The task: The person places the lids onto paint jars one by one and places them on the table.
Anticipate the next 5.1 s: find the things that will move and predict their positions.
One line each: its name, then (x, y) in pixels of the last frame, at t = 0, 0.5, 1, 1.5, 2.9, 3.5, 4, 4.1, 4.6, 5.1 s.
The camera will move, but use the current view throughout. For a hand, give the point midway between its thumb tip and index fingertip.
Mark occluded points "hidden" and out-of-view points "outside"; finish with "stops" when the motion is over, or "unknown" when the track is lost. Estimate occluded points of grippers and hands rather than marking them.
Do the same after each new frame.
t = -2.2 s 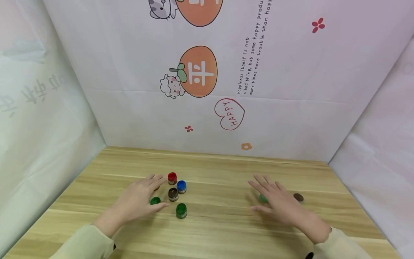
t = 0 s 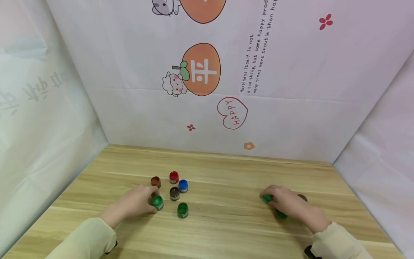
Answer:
light green paint jar: (158, 202) (158, 199) (160, 195) (163, 189) (193, 184) (204, 186) (210, 189) (210, 189) (212, 192) (213, 193)
light green jar lid: (267, 198) (267, 197) (266, 196) (264, 193) (247, 184) (232, 182) (222, 182) (220, 183) (217, 186) (216, 188)
left hand: (162, 206) (161, 203) (165, 199) (168, 193) (198, 186) (209, 190) (215, 192) (215, 192) (218, 194) (218, 195)
right hand: (268, 201) (268, 201) (267, 199) (265, 196) (248, 185) (233, 184) (224, 184) (222, 185) (219, 188) (218, 191)

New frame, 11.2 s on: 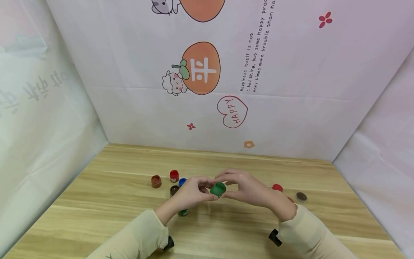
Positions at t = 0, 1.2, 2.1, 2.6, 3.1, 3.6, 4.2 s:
light green paint jar: (217, 191) (217, 193) (215, 191) (214, 189) (220, 190) (234, 190) (251, 189)
light green jar lid: (220, 187) (221, 189) (219, 186) (217, 185) (223, 185) (236, 187) (253, 186)
left hand: (222, 192) (223, 193) (222, 191) (219, 189) (214, 188) (201, 195) (194, 204)
right hand: (221, 190) (223, 192) (220, 188) (218, 188) (222, 188) (236, 189) (252, 187)

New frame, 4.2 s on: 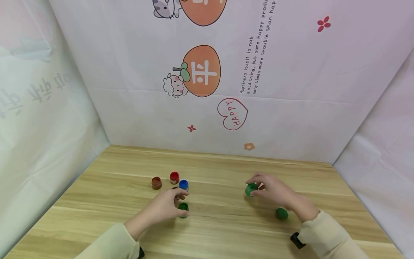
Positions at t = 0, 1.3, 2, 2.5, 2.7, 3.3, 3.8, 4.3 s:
dark green paint jar: (184, 210) (184, 209) (191, 203) (195, 196) (197, 194) (202, 191) (205, 190) (208, 190)
dark green jar lid: (281, 214) (281, 214) (281, 214) (281, 214) (281, 214) (281, 213) (277, 210) (265, 198)
left hand: (194, 205) (189, 212) (196, 206) (201, 199) (202, 198) (208, 194) (210, 193) (213, 193)
right hand: (252, 188) (258, 190) (265, 189) (276, 200) (279, 209) (282, 217) (278, 212) (266, 201)

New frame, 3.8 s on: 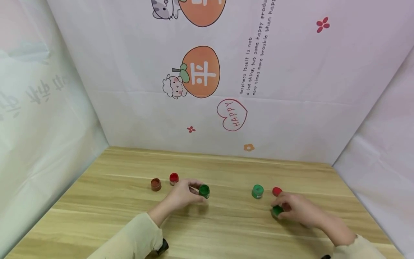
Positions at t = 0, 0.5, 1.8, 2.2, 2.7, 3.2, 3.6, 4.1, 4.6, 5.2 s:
dark green paint jar: (204, 191) (207, 191) (215, 193) stops
dark green jar lid: (277, 211) (265, 199) (223, 187) (219, 189) stops
left hand: (210, 194) (213, 194) (220, 195) (220, 196) (219, 196) (221, 195) stops
right hand: (278, 213) (266, 202) (225, 188) (222, 190) (220, 193) (219, 190) (218, 188) (222, 194) stops

